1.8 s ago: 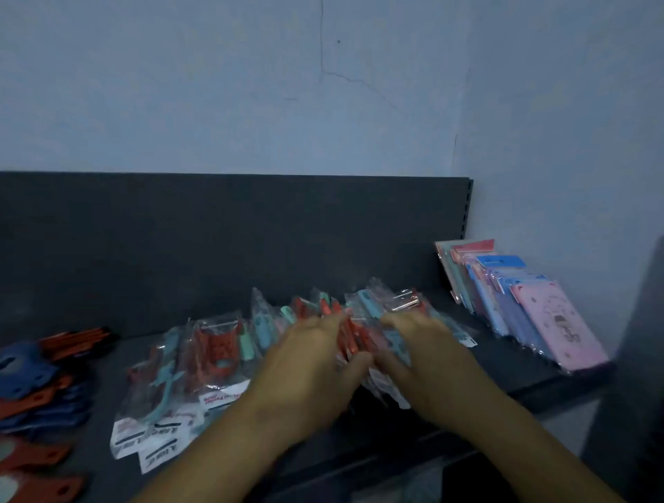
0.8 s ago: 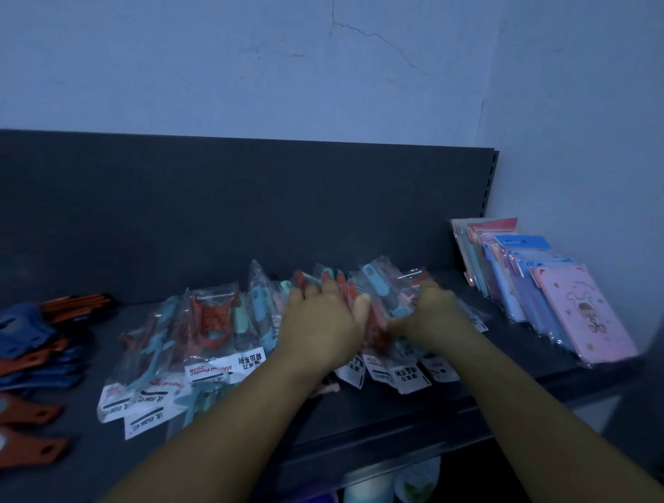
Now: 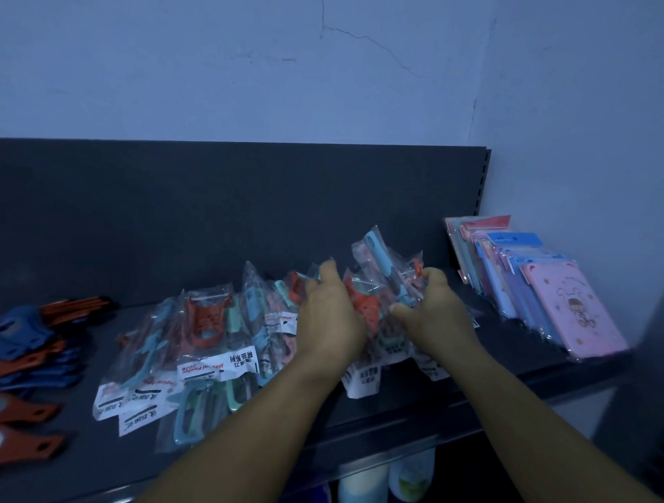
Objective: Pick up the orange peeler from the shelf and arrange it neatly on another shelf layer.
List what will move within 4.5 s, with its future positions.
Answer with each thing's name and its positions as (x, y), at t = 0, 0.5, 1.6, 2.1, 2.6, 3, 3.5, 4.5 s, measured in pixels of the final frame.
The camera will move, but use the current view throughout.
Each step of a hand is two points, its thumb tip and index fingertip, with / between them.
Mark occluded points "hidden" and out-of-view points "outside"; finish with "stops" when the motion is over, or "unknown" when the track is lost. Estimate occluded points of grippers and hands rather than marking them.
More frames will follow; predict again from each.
bunch of bagged orange peelers: (363, 306) (370, 299) hidden hidden hidden hidden outside outside
bagged orange peeler: (417, 272) (428, 261) hidden hidden hidden hidden hidden hidden
bagged pink peeler: (373, 268) (385, 250) hidden hidden hidden hidden hidden hidden
bagged blue peeler: (388, 264) (402, 251) hidden hidden hidden hidden hidden hidden
left hand: (352, 310)/(333, 260) (370, 305)/(350, 274) unknown
right hand: (395, 304)/(413, 281) (399, 290)/(420, 268) unknown

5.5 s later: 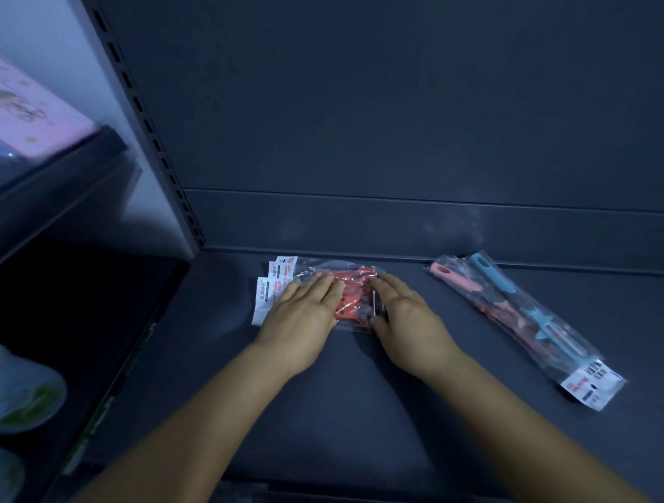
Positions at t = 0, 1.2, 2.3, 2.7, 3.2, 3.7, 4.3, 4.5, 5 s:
bunch of bagged orange peelers: (337, 297) (335, 276) stops
bagged orange peeler: (503, 318) (513, 324) (531, 332) (491, 340) (399, 329) (341, 313) (330, 313) stops
bagged pink peeler: (483, 297) (494, 302) (502, 289) (486, 295) (494, 296) (489, 299) (489, 299) (495, 299) (517, 317)
bagged blue peeler: (529, 309) (521, 306) (540, 295) (545, 294) (559, 303) (559, 303) (559, 303) (550, 296) (536, 301)
left hand: (336, 305)/(342, 265) (473, 308)/(503, 287) (515, 339)/(517, 310) (528, 349)/(480, 323) (382, 335)/(407, 289) (317, 319)/(351, 280) (464, 314)/(486, 276) (478, 306)/(508, 274) (518, 314)/(520, 307)
right hand: (373, 311)/(371, 269) (570, 355)/(553, 310) (562, 309)/(552, 305) (547, 316)/(542, 302) (470, 321)/(456, 289) (377, 331)/(369, 301) (496, 330)/(478, 292) (563, 331)/(535, 299) (620, 327)/(587, 301)

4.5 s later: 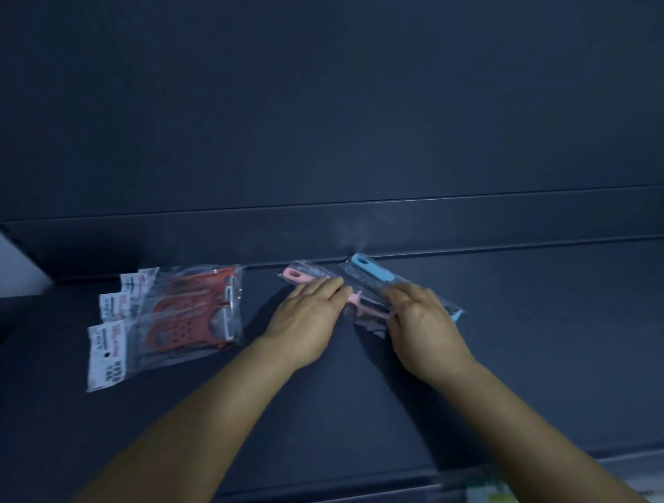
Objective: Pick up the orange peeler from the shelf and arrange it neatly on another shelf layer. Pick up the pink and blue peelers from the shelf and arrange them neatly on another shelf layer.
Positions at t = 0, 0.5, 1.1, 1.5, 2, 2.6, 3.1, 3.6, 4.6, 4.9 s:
bagged pink peeler: (342, 294) (370, 307) (423, 295) (415, 293) (397, 269) (394, 258) (455, 248) (475, 246) (461, 271) hidden
bagged blue peeler: (399, 283) (399, 288) (440, 290) (433, 290) (402, 288) (408, 276) (464, 264) (495, 264) (465, 292) hidden
left hand: (327, 302)/(353, 268) (365, 305)/(371, 297) (421, 289)/(421, 276) (381, 289)/(400, 278) (380, 278)/(382, 257) (375, 279)/(386, 245) (430, 267)/(446, 237) (440, 270)/(441, 241) (198, 366)/(188, 325) outside
right hand: (398, 315)/(379, 288) (454, 303)/(429, 283) (491, 307)/(468, 263) (449, 301)/(438, 276) (432, 275)/(432, 272) (432, 281)/(422, 255) (472, 276)/(467, 249) (470, 279)/(462, 252) (245, 334)/(237, 283) outside

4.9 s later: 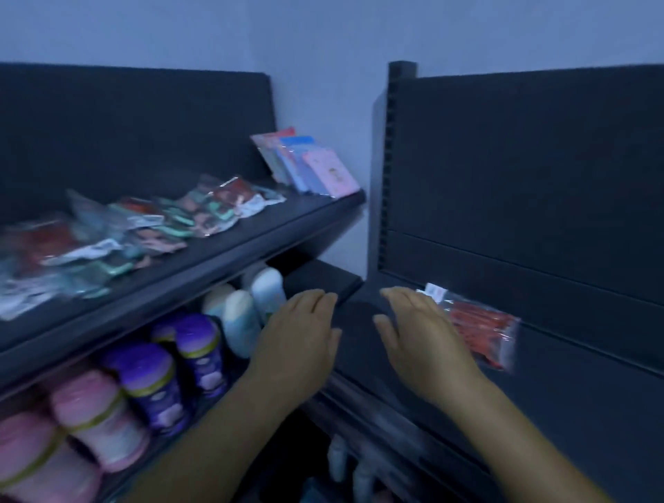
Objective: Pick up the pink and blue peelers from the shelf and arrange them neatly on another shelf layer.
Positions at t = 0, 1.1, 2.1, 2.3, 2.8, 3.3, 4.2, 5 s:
bagged orange peeler: (41, 244) (41, 244) (48, 226) (52, 225) (29, 197) (34, 160) (302, 200) outside
bagged orange peeler: hidden (107, 194) (103, 193) (104, 192) (81, 166) hidden hidden hidden
bagged orange peeler: hidden hidden hidden hidden outside outside (270, 174) (613, 378)
bagged blue peeler: hidden outside (2, 226) (6, 221) outside (3, 140) (283, 175) (646, 395)
bagged blue peeler: hidden (78, 216) (80, 216) (84, 215) (66, 187) (73, 153) hidden hidden
bagged mint green peeler: hidden hidden hidden (93, 202) (75, 173) (64, 146) (327, 211) (572, 358)
left hand: (346, 313)/(341, 271) (49, 233)/outside (64, 235)/outside (67, 240)/outside (31, 226)/outside (32, 187)/outside (299, 219)/(264, 158) outside/(625, 376)
right hand: (375, 310)/(378, 281) (102, 219)/(116, 198) (111, 238)/(120, 205) (112, 239)/(122, 200) (97, 212)/(90, 168) (76, 180)/(83, 132) (322, 227)/(339, 176) outside

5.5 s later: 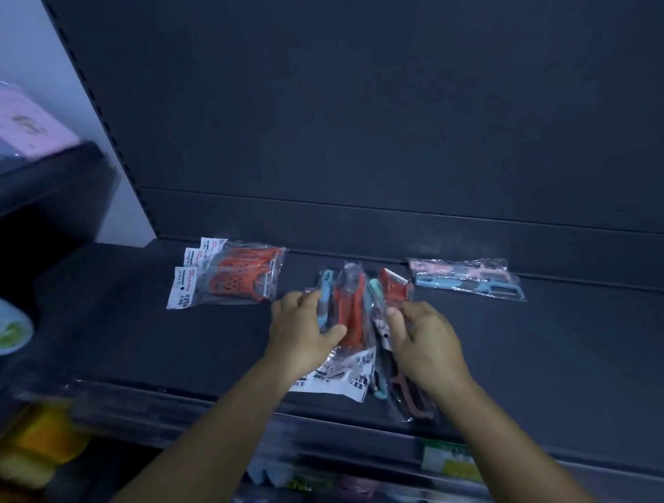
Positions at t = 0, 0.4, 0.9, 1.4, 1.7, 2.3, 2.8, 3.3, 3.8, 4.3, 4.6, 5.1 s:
bagged orange peeler: (351, 316) (351, 311) (348, 297) (249, 292) (233, 297) hidden hidden hidden (227, 286) stops
bagged orange peeler: (394, 290) (393, 291) (384, 284) (317, 275) (294, 279) (239, 285) (232, 305) (237, 314) (215, 312) stops
bagged orange peeler: hidden hidden hidden hidden hidden hidden (310, 298) (310, 298) (310, 298) (310, 298) (310, 298) (359, 333)
bagged orange peeler: hidden hidden hidden hidden hidden (348, 323) (348, 323) (348, 323) (348, 323) (393, 330) (381, 322) (390, 324)
bagged blue peeler: (325, 299) (318, 299) (318, 299) (318, 299) (318, 299) (318, 299) (318, 299) (318, 299) (321, 295) (353, 322) (330, 297) (307, 293)
bagged blue peeler: (371, 337) (281, 316) (281, 316) (281, 316) (281, 316) (281, 316) (281, 316) (281, 316) (349, 298) (400, 304) (404, 304) (419, 308)
bagged pink peeler: (405, 384) (399, 361) (399, 361) (399, 361) (399, 361) (399, 361) (399, 361) (399, 361) (384, 307) (484, 371) (475, 347) (475, 347)
bagged mint green peeler: (382, 306) (414, 348) (416, 342) (416, 342) (416, 342) (416, 342) (416, 342) (416, 342) (408, 316) (470, 325) stops
left hand: (346, 320)/(320, 292) (366, 325)/(348, 296) (358, 313)/(342, 314) (241, 306)/(251, 294) (212, 304)/(235, 278) (204, 281)/(222, 269) (213, 298)/(229, 271) (231, 312)/(245, 268) (330, 332)/(340, 306) (381, 339)/(366, 316) (347, 337)/(346, 309) (356, 328)/(336, 322)
right hand: (390, 309)/(391, 322) (406, 287)/(417, 291) (391, 299)/(397, 305) (308, 280)/(318, 262) (287, 269)/(295, 265) (239, 274)/(245, 283) (247, 304)/(259, 313) (251, 310)/(267, 295) (359, 336)/(365, 313) (415, 334)/(411, 309) (402, 341)/(396, 319) (400, 332)/(413, 327)

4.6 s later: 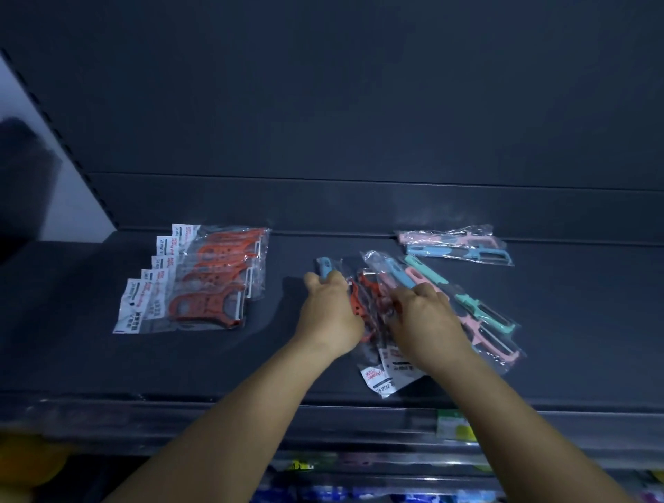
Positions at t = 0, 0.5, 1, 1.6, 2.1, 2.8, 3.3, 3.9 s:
bagged orange peeler: (358, 303) (354, 312) (354, 296) (346, 290) (349, 277) (229, 299) (190, 321) hidden
bagged orange peeler: (380, 299) (389, 300) (384, 296) (378, 290) (379, 273) (291, 267) (285, 290) (234, 290)
bagged blue peeler: (327, 278) (303, 276) (309, 279) stops
bagged blue peeler: (403, 278) (415, 281) (446, 307) stops
left hand: (348, 318)/(343, 289) (357, 307)/(334, 304) (349, 308)/(339, 283) (360, 299)/(327, 266) (372, 280)/(353, 275) (249, 275)/(255, 282) (194, 299)/(221, 308) (213, 291)/(217, 264)
right hand: (404, 316)/(395, 294) (402, 307)/(412, 300) (391, 310)/(394, 299) (371, 309)/(385, 284) (376, 285)/(388, 260) (285, 279)/(284, 285) (273, 300)/(272, 297) (221, 303)/(218, 294)

